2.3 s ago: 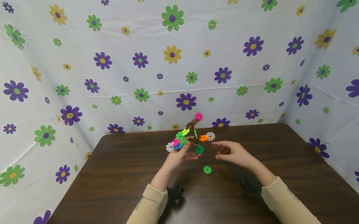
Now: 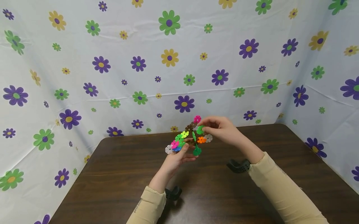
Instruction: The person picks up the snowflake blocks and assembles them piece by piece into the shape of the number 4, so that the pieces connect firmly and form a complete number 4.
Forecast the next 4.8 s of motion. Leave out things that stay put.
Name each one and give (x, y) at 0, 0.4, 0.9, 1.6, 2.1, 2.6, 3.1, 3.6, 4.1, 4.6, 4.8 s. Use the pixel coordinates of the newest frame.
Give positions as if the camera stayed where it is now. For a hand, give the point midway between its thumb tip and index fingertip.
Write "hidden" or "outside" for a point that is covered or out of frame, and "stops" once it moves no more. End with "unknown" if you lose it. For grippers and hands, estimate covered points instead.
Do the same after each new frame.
green snowflake block: (200, 129) (194, 129) (192, 130) (192, 130) (193, 131) (193, 130) stops
right hand: (201, 128) (195, 127) (193, 129) (192, 135) (192, 135) (193, 135) (196, 132) (196, 131) (196, 137) stops

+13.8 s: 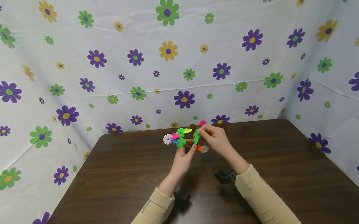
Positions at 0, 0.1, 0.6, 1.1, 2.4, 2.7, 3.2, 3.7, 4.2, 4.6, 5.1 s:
left hand: (196, 143) (196, 142) (195, 142) (195, 143) (197, 139) (198, 140) (202, 144) (204, 147) (205, 149) (204, 150) (198, 143)
right hand: (198, 133) (198, 133) (199, 133) (198, 134) (193, 141) (193, 142) (194, 145) (197, 145) (198, 143) (199, 143) (196, 148)

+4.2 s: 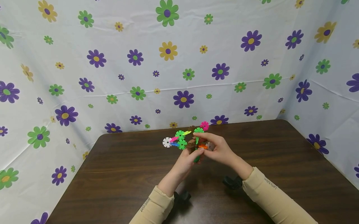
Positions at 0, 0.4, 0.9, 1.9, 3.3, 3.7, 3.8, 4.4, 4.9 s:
multicolored snowflake block assembly: (189, 140) (190, 140) (189, 140) (189, 140) (196, 145) (192, 144) (191, 146) (187, 151) (188, 152)
green snowflake block: (199, 132) (200, 131) (198, 131) (199, 130) (205, 134) (201, 135) (199, 138) (193, 142) (194, 146)
left hand: (204, 149) (203, 150) (197, 143) (198, 143) (176, 149) (175, 151) (174, 153) (172, 159) (173, 160)
right hand: (197, 143) (199, 143) (196, 148) (195, 147) (202, 151) (198, 150) (196, 151) (191, 153) (192, 153)

